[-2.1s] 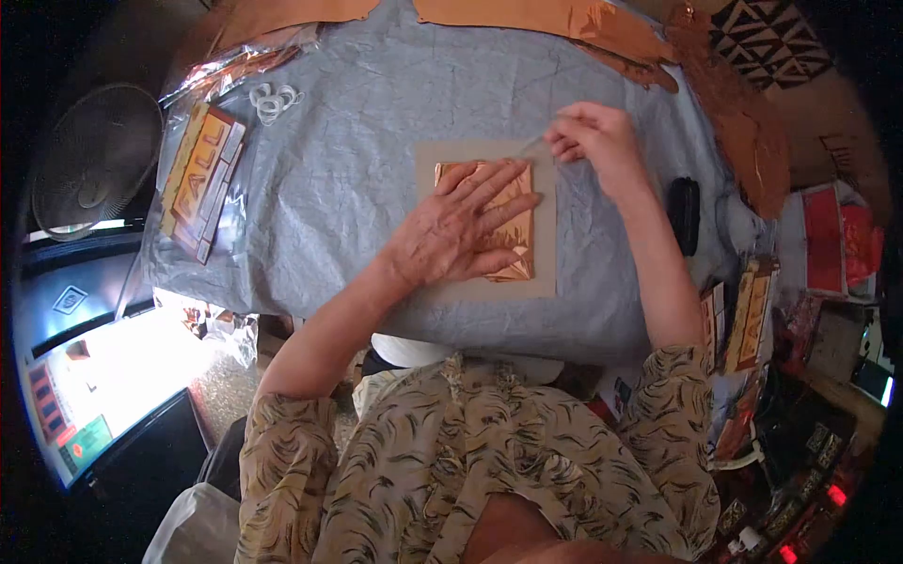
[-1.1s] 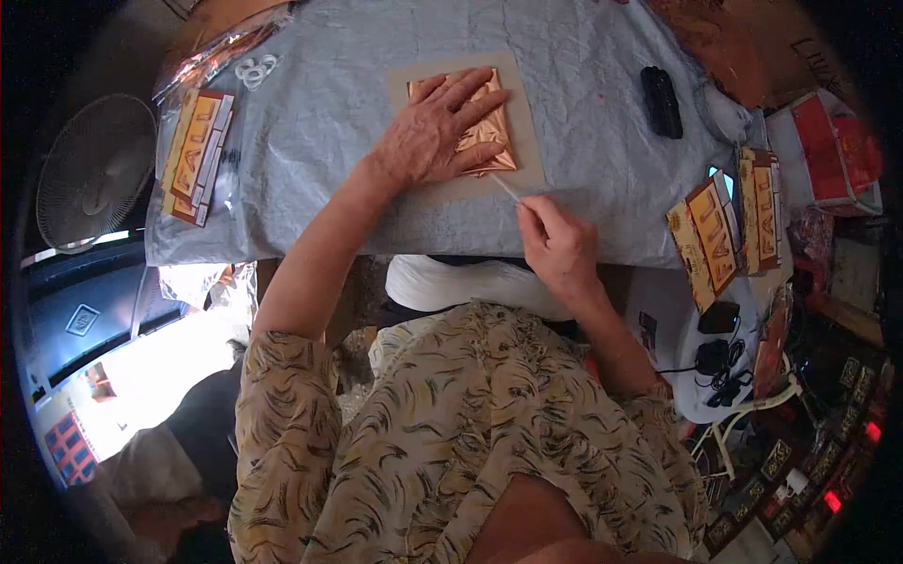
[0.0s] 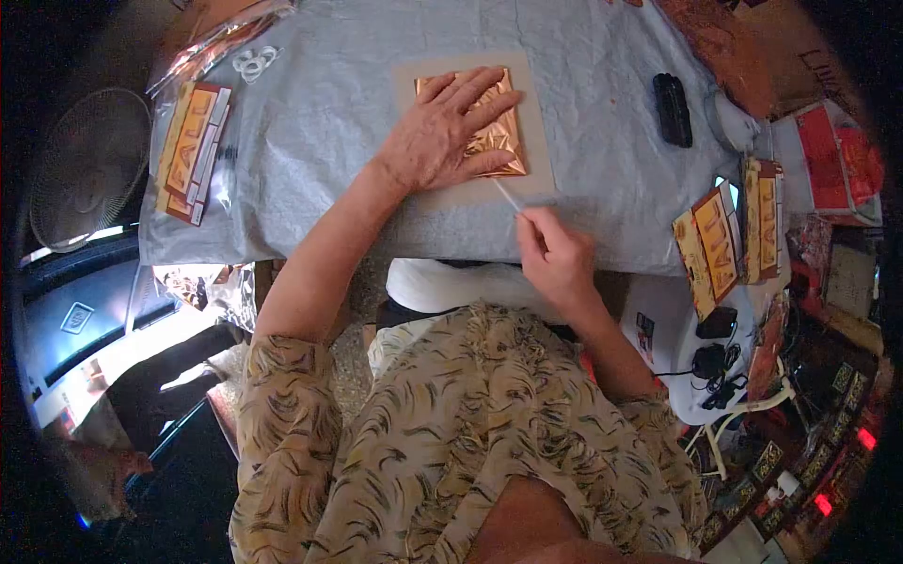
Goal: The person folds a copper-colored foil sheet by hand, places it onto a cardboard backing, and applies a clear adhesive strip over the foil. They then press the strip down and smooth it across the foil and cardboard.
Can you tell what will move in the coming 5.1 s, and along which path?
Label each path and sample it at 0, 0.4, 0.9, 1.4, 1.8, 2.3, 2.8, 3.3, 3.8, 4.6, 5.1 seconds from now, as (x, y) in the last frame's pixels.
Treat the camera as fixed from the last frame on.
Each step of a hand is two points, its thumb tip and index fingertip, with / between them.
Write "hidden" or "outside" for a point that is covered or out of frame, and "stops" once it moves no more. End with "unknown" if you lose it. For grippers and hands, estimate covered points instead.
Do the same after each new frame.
thin translucent plastic straw: (508, 196) (512, 199) (512, 200) (509, 196) (504, 191) (556, 186) hidden hidden hidden hidden (554, 186)
left hand: (510, 157)/(521, 93) (509, 156)/(519, 92) (508, 156)/(520, 93) (509, 160)/(518, 93) (511, 164)/(518, 93) (511, 168)/(519, 92) (507, 167)/(508, 76) (510, 172)/(502, 69) (455, 175)/(428, 74) (517, 157)/(522, 79) (517, 163)/(510, 91)
right hand: (522, 219)/(524, 217) (527, 222)/(529, 218) (528, 223)/(529, 219) (523, 219)/(525, 217) (506, 211)/(513, 213) (575, 209)/(574, 206) (509, 161)/(507, 121) (511, 161)/(506, 83) (521, 175)/(500, 80) (524, 167)/(535, 96) (557, 205)/(567, 197)

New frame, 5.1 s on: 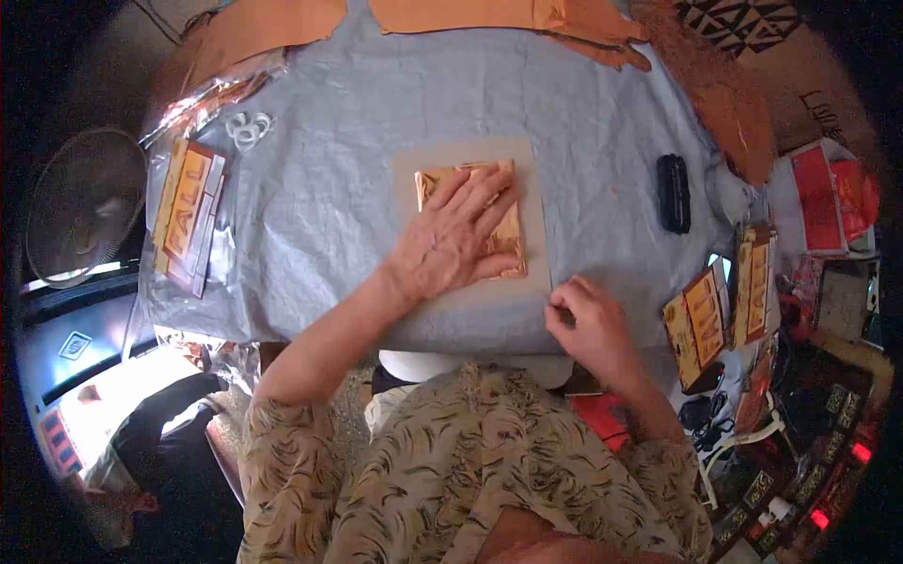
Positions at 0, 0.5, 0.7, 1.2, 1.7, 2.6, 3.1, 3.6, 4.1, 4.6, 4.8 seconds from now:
thin translucent plastic straw: (550, 286) (502, 138) (498, 138) (496, 143) (494, 140) (489, 138) (482, 135) (481, 139) (473, 140) hidden hidden
right hand: (553, 305)/(562, 297) (519, 122)/(512, 113) (512, 128)/(503, 125) (516, 132)/(507, 129) (512, 125)/(504, 123) (504, 125)/(496, 123) (490, 117)/(485, 118) (488, 122)/(484, 125) (473, 124)/(472, 131) (628, 158)/(624, 136) (539, 207)/(523, 171)

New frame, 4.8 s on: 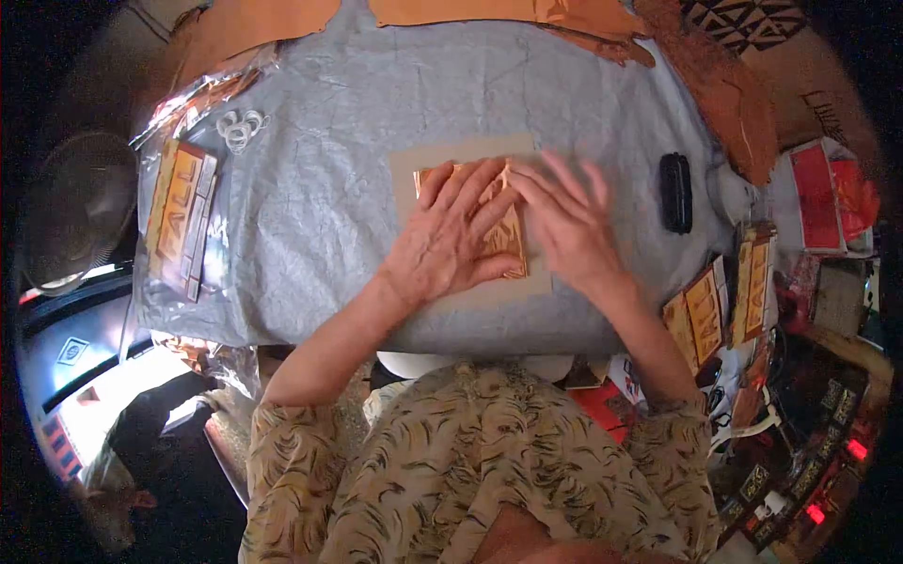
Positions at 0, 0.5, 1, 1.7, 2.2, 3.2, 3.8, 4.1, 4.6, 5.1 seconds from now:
folded copper foil: (470, 221) (473, 221) (474, 221) (468, 221) (471, 221) (525, 221) (604, 262) (532, 285) (514, 325) (513, 349)
cardboard backing: (470, 221) (470, 221) (470, 221) (470, 221) (470, 221) (505, 224) (537, 296) (523, 297) (521, 329) (522, 357)
left hand: (518, 270)/(517, 183) (518, 264)/(508, 185) (447, 291)/(433, 178) (503, 280)/(507, 179) (499, 286)/(493, 177) (433, 232)/(442, 223) (490, 327)/(480, 316) (471, 313)/(467, 312) (671, 254)/(673, 243) (693, 240)/(691, 229)
right hand: (541, 207)/(526, 171) (514, 245)/(504, 179) (517, 273)/(498, 184) (519, 273)/(504, 181) (550, 217)/(554, 187) (556, 230)/(542, 223) (594, 254)/(540, 219) (575, 295)/(564, 283) (562, 341)/(559, 335) (562, 351)/(559, 343)

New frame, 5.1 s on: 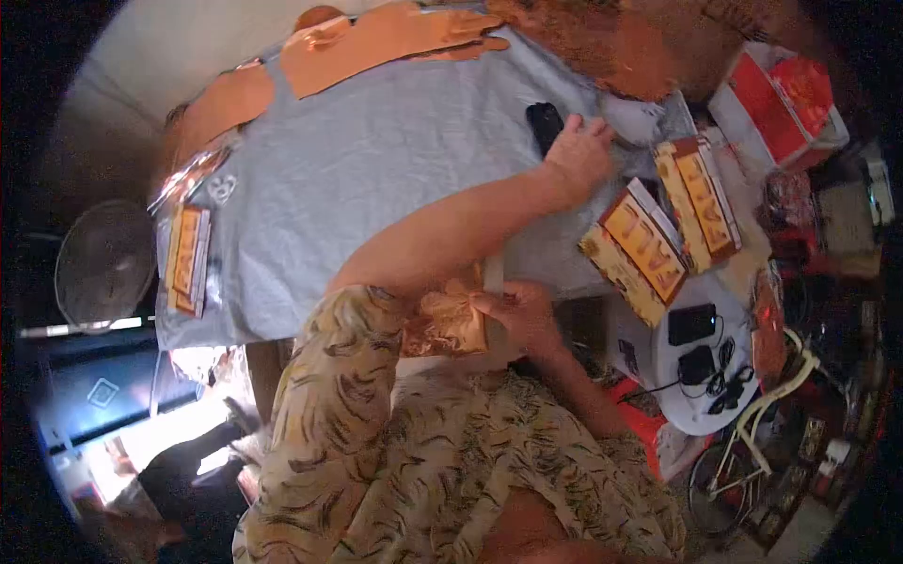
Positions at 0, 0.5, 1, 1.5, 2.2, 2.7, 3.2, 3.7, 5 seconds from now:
folded copper foil: (442, 319) (429, 262) (398, 236) (369, 214) (353, 224) (361, 227) (398, 217) (480, 219) (436, 246)
cardboard backing: (451, 324) (433, 264) (396, 237) (366, 218) (354, 228) (360, 231) (396, 219) (475, 220) (435, 244)
clear plastic bag with printed warning: hidden hidden hidden (216, 285) (215, 282) (214, 284) (167, 271) (336, 206) (335, 203)
left hand: (589, 171)/(588, 164) (413, 194)/(408, 189) (265, 231)/(262, 216) (197, 290)/(175, 277) (212, 307)/(205, 293) (190, 298)/(189, 290) (153, 260)/(154, 250) (356, 246)/(348, 227) (335, 222)/(318, 216)
right hand: (471, 302)/(477, 301) (466, 259)/(461, 254) (424, 232)/(425, 230) (385, 212)/(389, 207) (372, 220)/(372, 211) (383, 225)/(382, 217) (423, 217)/(421, 210) (507, 227)/(503, 213) (465, 243)/(464, 242)

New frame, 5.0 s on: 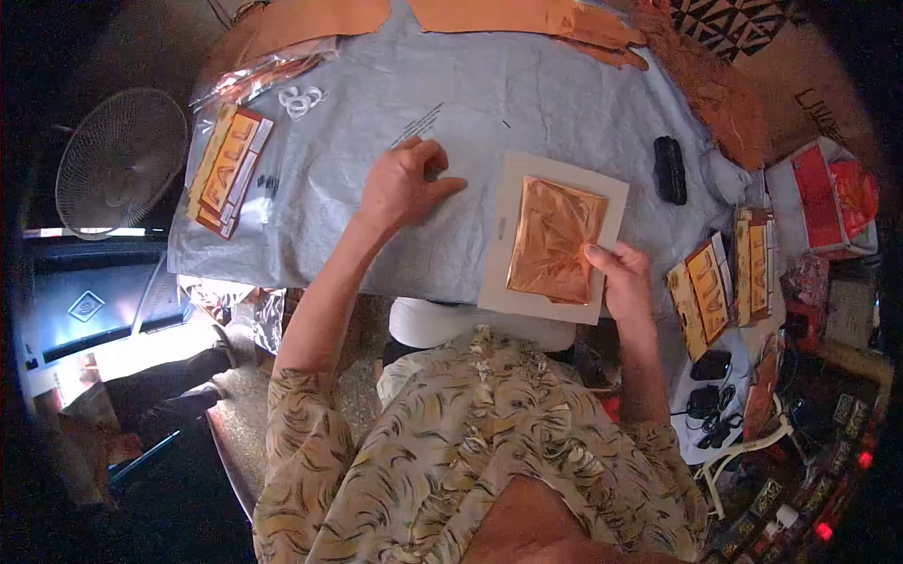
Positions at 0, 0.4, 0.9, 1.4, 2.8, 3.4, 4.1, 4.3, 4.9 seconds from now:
folded copper foil: (556, 240) (555, 241) (547, 237) (560, 210) (521, 204) (522, 203) (515, 205) (505, 204) (502, 200)
cardboard backing: (553, 237) (550, 239) (544, 238) (559, 212) (520, 206) (519, 207) (515, 207) (505, 205) (501, 203)
clear plastic bag with printed warning: (451, 158) (452, 159) (463, 179) (472, 196) (464, 204) stops
left hand: (454, 180)/(434, 167) (450, 181)/(436, 170) (466, 192)/(462, 189) (486, 217)/(477, 214) (530, 224)/(545, 184) (540, 213)/(557, 166) (476, 239)/(467, 170) stops
right hand: (590, 248)/(583, 244) (588, 248)/(580, 249) (583, 245)/(574, 240) (596, 218)/(590, 214) (554, 206)/(551, 203) (554, 205)/(547, 204) (545, 204)/(544, 206) (535, 202)/(536, 204) (530, 228)/(530, 178)

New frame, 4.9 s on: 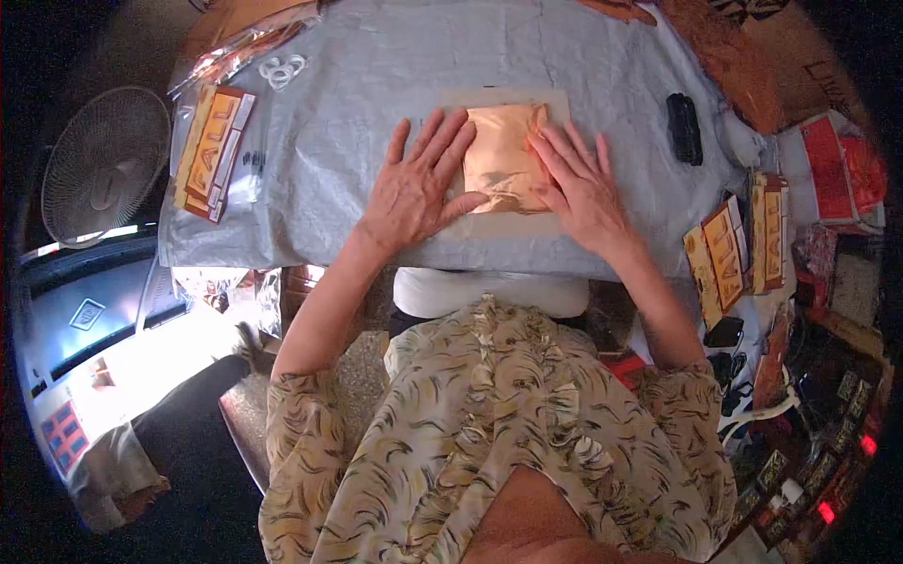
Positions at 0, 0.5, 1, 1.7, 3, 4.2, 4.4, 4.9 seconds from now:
thin translucent plastic straw: hidden hidden hidden hidden (554, 230) (536, 229) stops
left hand: (483, 198)/(469, 123) (527, 174)/(538, 118) (540, 172)/(554, 117) (533, 171)/(544, 119) (542, 182)/(553, 135) (548, 195)/(554, 137) (551, 201)/(555, 137) (554, 205)/(560, 137)
right hand: (538, 188)/(537, 134) (530, 195)/(538, 139) (638, 179)/(644, 153) (742, 129)/(740, 123) (569, 253)/(573, 245) (543, 248)/(547, 244) (540, 245)/(545, 241) (548, 242)/(554, 239)

